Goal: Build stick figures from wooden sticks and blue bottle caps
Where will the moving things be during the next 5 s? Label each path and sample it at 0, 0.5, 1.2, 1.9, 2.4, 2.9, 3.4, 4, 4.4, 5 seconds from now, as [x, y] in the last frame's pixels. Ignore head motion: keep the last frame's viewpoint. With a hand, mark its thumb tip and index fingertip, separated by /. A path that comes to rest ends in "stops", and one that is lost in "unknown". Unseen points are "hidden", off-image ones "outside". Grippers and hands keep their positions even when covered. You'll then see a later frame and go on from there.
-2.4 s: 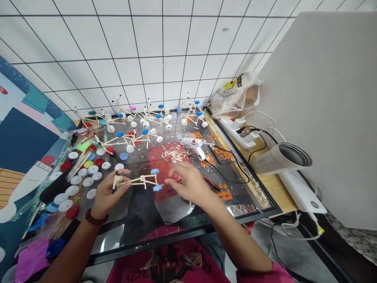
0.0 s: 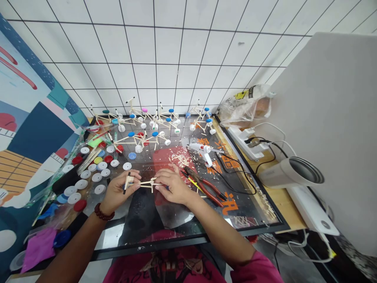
left hand: [140, 183]/[140, 185] [140, 183]/[139, 184] [140, 189]/[136, 173] [139, 184]/[137, 177] [139, 184]/[136, 175] [139, 187]/[134, 171] [134, 194]/[135, 172] [136, 194]/[135, 172] stops
right hand: [156, 187]/[154, 188] [155, 189]/[157, 185] [155, 186]/[159, 184] [159, 193]/[158, 170] [158, 189]/[156, 175] stops

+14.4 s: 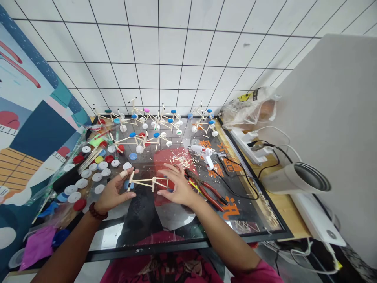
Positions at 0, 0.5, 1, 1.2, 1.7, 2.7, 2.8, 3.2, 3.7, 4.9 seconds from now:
right hand: [158, 193]/[158, 173] [160, 186]/[157, 179] [157, 187]/[155, 179] [157, 187]/[155, 180] [158, 186]/[157, 178] [159, 187]/[159, 187] [158, 188]/[159, 185] [163, 185]/[161, 172] [159, 185]/[156, 178] [168, 176]/[163, 170]

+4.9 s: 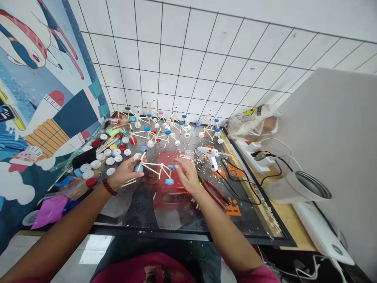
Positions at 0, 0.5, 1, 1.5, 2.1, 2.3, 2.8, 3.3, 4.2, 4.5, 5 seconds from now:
right hand: [176, 166]/[172, 161] [174, 167]/[173, 164] [162, 177]/[163, 167] [163, 174]/[164, 169] stops

